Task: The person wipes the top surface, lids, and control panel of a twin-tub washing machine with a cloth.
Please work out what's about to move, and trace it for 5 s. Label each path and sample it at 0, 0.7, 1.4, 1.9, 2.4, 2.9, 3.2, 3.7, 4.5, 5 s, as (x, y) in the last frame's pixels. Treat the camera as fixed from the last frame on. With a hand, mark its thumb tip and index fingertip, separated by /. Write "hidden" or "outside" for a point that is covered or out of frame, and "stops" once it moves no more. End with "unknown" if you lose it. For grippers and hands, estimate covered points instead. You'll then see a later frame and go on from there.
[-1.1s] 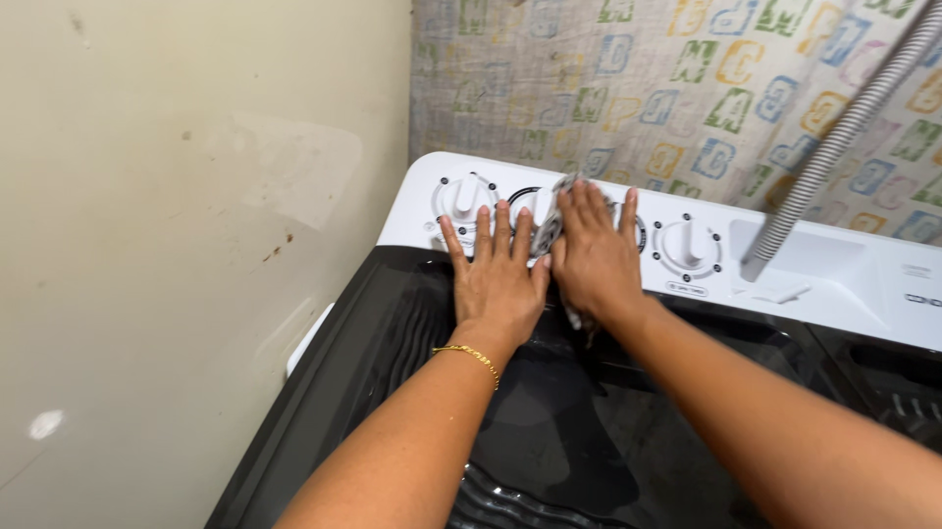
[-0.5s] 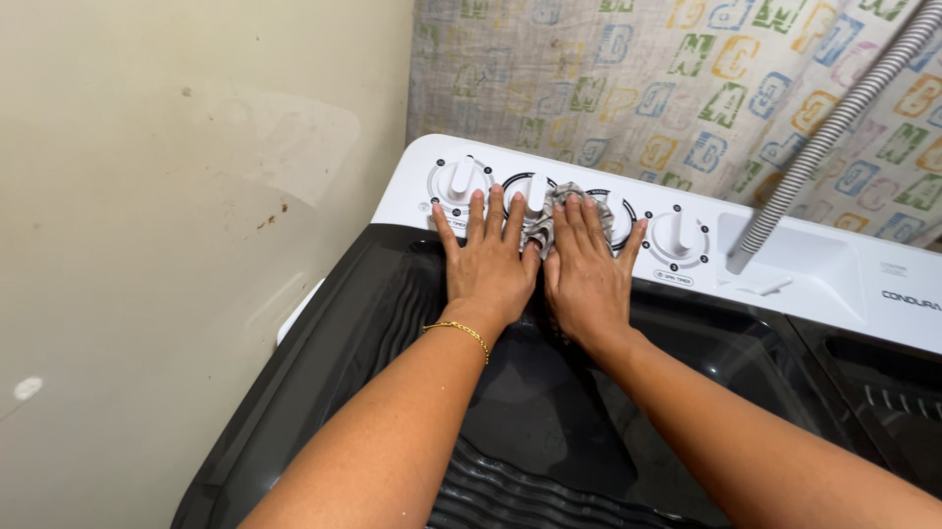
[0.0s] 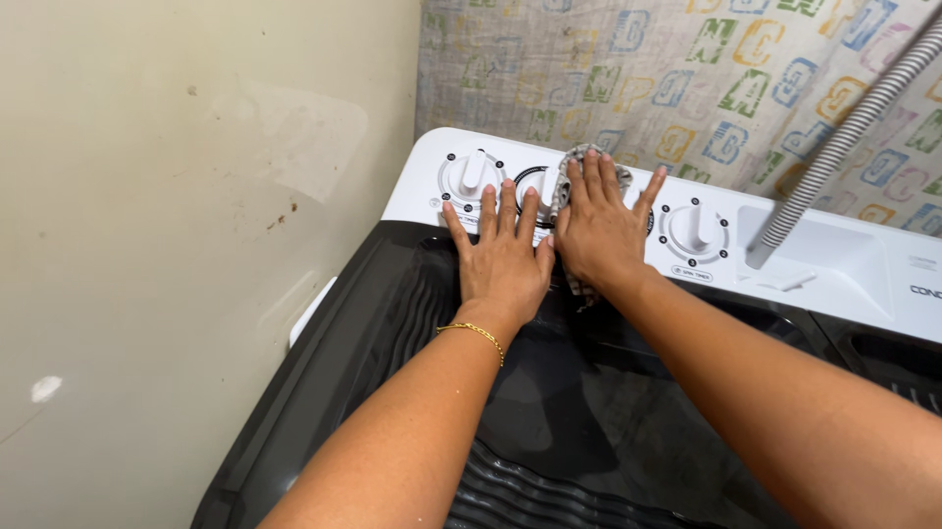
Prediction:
grey checked cleaning cloth: (584, 198) (601, 269) (658, 224) (653, 255) (663, 217) (651, 247) (660, 233) (657, 244) (702, 286) (722, 269)
left hand: (546, 240)/(531, 190) (545, 242)/(532, 191) (615, 252)/(609, 193) (610, 256)/(606, 201) (614, 254)/(605, 200) stops
right hand: (566, 210)/(578, 160) (611, 297)/(600, 267) (645, 230)/(671, 180) (649, 274)/(661, 230) (651, 223)/(676, 181) (647, 268)/(659, 226) (651, 240)/(675, 192) (650, 261)/(663, 218) (721, 280)/(736, 251) (729, 261)/(741, 216)

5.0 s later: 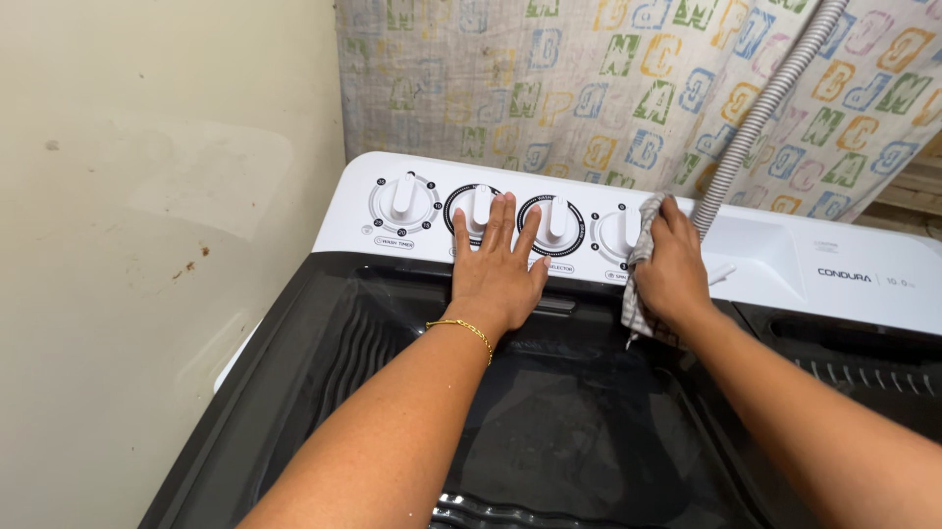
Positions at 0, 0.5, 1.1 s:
grey checked cleaning cloth: (645, 264) (620, 284) (581, 240)
right hand: (649, 256)/(656, 214) (629, 291)/(633, 272) (563, 257)/(579, 212)

